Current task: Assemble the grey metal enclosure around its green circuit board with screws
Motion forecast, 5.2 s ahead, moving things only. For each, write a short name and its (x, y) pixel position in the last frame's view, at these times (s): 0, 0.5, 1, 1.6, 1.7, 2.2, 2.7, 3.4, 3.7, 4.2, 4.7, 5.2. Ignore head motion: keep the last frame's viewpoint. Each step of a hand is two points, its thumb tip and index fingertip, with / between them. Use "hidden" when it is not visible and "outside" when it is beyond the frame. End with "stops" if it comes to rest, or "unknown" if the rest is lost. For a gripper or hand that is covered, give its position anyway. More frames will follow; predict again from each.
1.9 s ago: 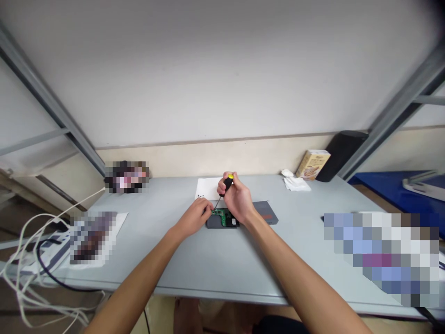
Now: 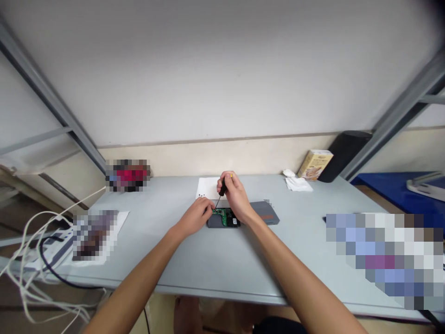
right hand: (227, 173)/(222, 180) (229, 172)/(223, 177) (230, 173)/(224, 176) (227, 176)/(223, 176) (226, 176)/(224, 178) (226, 177)/(222, 177) (226, 176)/(224, 174) (224, 178)/(224, 176) (228, 177)/(224, 175) (222, 181)/(221, 174) (223, 180)/(220, 173) (218, 185)/(224, 181)

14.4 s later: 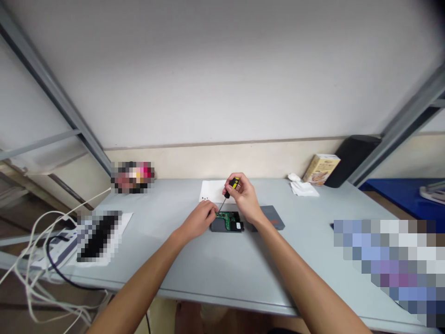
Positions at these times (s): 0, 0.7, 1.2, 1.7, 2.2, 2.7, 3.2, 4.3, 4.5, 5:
right hand: (225, 184)/(230, 181) (225, 184)/(230, 181) (224, 184)/(227, 182) (243, 174)/(236, 183) (239, 176)/(235, 186) stops

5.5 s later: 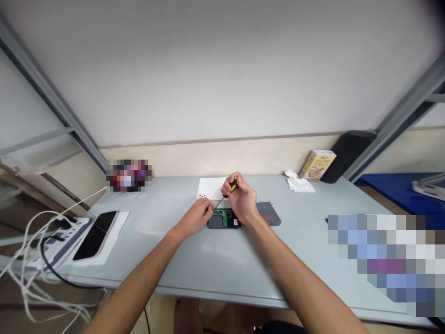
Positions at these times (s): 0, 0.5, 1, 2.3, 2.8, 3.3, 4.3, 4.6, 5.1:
right hand: (236, 174)/(233, 184) (237, 173)/(234, 183) (235, 174)/(233, 184) (228, 173)/(222, 173) (233, 171)/(234, 177) (242, 167)/(233, 177) (232, 171)/(229, 178) (240, 166)/(228, 176) (235, 168)/(228, 177)

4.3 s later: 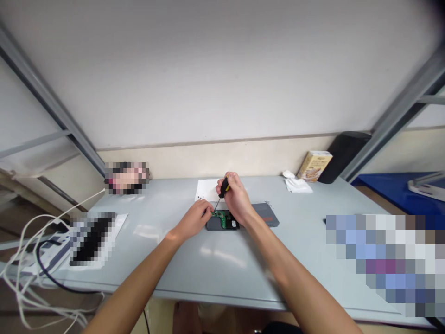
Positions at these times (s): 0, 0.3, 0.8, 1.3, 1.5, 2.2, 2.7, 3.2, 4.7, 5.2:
right hand: (230, 172)/(227, 179) (238, 168)/(227, 178) (234, 169)/(226, 178) (230, 171)/(225, 180) (234, 168)/(222, 180) (238, 169)/(229, 183) (238, 168)/(229, 183) (237, 168)/(229, 183) (232, 170)/(229, 184) (229, 173)/(229, 185)

